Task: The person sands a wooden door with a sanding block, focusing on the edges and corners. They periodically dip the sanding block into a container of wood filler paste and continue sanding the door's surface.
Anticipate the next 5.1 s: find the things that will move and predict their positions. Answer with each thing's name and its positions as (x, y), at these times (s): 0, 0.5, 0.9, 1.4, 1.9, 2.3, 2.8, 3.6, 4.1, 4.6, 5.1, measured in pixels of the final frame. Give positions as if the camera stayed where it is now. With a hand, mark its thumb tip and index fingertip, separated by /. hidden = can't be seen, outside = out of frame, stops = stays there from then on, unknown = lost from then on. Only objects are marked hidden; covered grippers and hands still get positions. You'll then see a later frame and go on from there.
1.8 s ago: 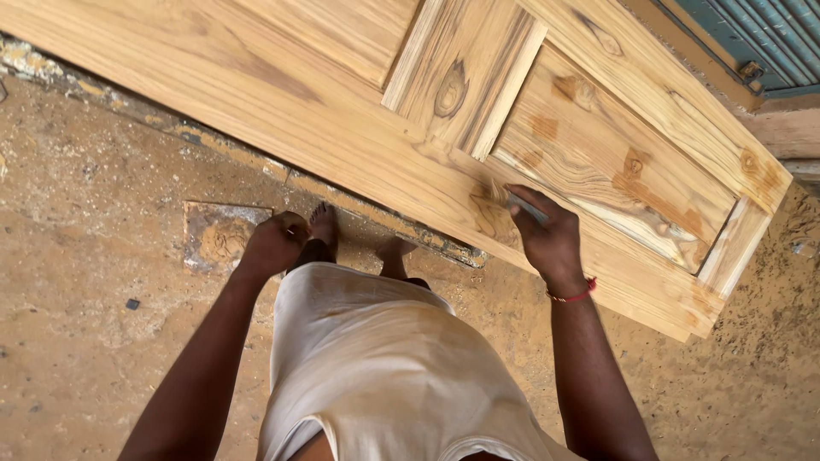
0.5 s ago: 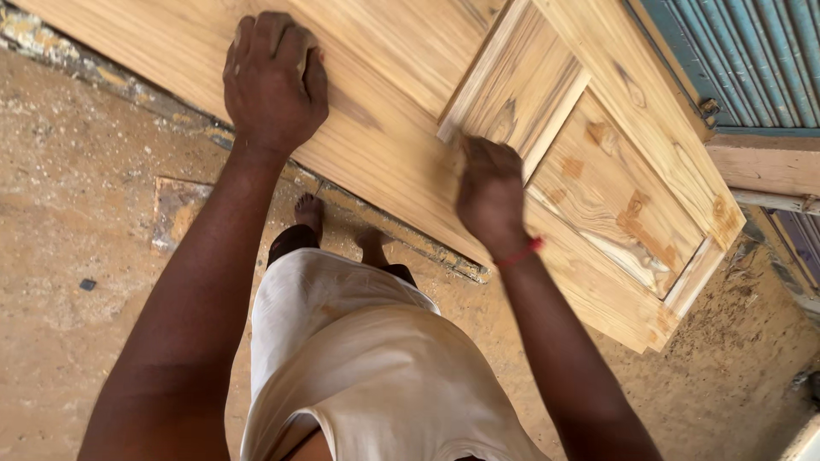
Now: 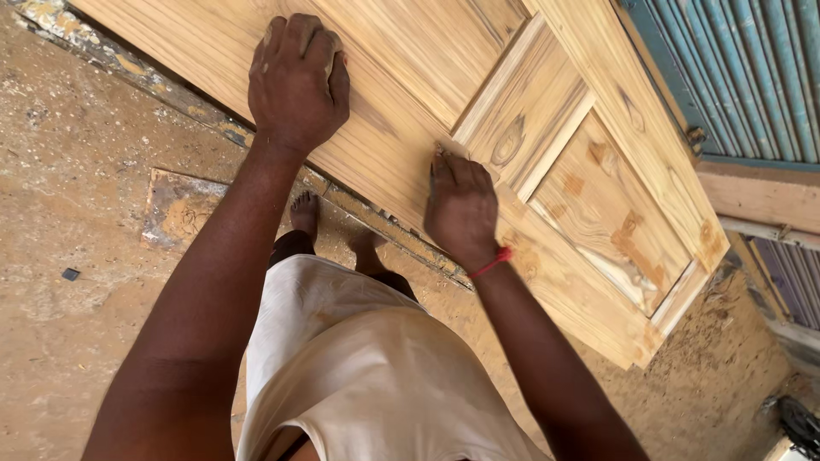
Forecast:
small metal putty scraper: (442, 152) (446, 155) (466, 162) (503, 184) (488, 168) (463, 196) (427, 163) (481, 216) (504, 239) (528, 205) (568, 224)
right hand: (442, 173)/(441, 152) (448, 189)/(443, 161) (480, 176)/(461, 154) (509, 180)/(505, 167) (491, 174)/(487, 153) (477, 214)/(463, 192) (461, 173)/(424, 159) (507, 226)/(479, 220) (524, 246)/(499, 235) (529, 214)/(520, 198) (573, 232)/(565, 215)

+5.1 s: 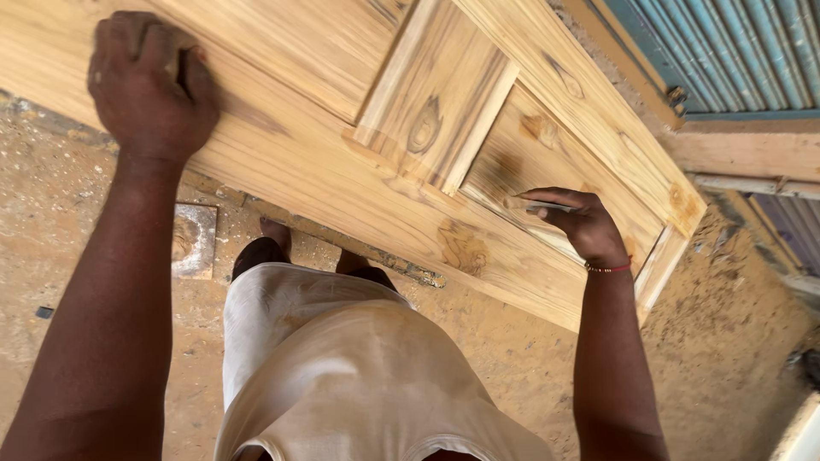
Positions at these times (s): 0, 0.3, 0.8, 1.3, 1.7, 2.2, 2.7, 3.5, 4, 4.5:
small metal putty scraper: (532, 205) (528, 199) (504, 197) (542, 214) (570, 195) (571, 134) (490, 23) outside outside (484, 34)
left hand: (182, 56)/(178, 51) (159, 55)/(162, 49) (173, 40)/(162, 7) (172, 51)/(168, 51) (171, 28)/(160, 29) (175, 9)/(154, 18) (206, 14)/(187, 34) (223, 15)/(202, 24) (222, 26)/(197, 34) (223, 38)/(204, 53)
right hand: (538, 212)/(527, 196) (534, 207)/(524, 190) (505, 233)/(503, 214) (539, 219)/(535, 199) (570, 202)/(572, 182) (575, 143)/(577, 126) (488, 50)/(482, 26) (442, 32)/outside (462, 11)/outside (519, 25)/(475, 31)

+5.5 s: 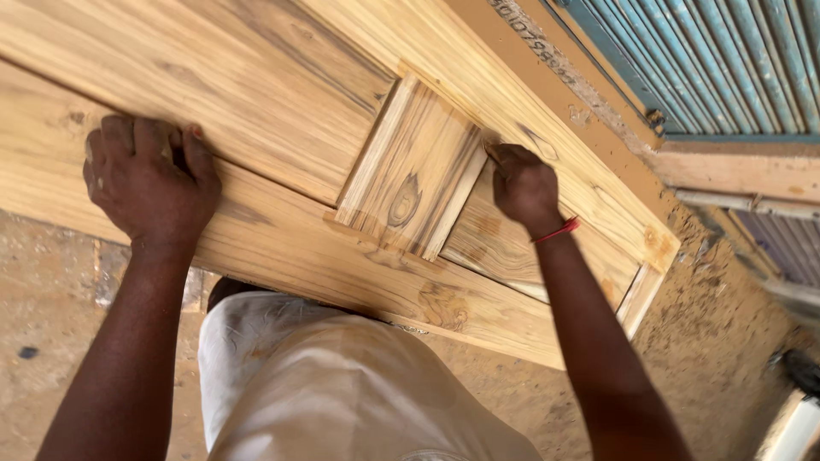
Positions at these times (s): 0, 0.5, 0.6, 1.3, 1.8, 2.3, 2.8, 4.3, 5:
small metal putty scraper: (491, 150) (475, 128) (462, 111) (491, 152) (490, 114) (461, 93) (440, 82) (470, 242) (490, 243)
left hand: (184, 148)/(172, 162) (178, 149)/(165, 161) (177, 150)/(163, 162) (171, 152)/(164, 167) (167, 146)/(157, 166) (171, 150)/(160, 165) (184, 151)/(169, 162) (144, 98)/(128, 112) (137, 76)/(119, 98)
right hand: (503, 164)/(495, 149) (486, 140)/(472, 121) (475, 136)/(464, 113) (521, 150)/(485, 149) (493, 134)/(487, 116) (470, 104)/(458, 82) (453, 80)/(433, 77) (469, 250)/(464, 233) (489, 243)/(487, 228)

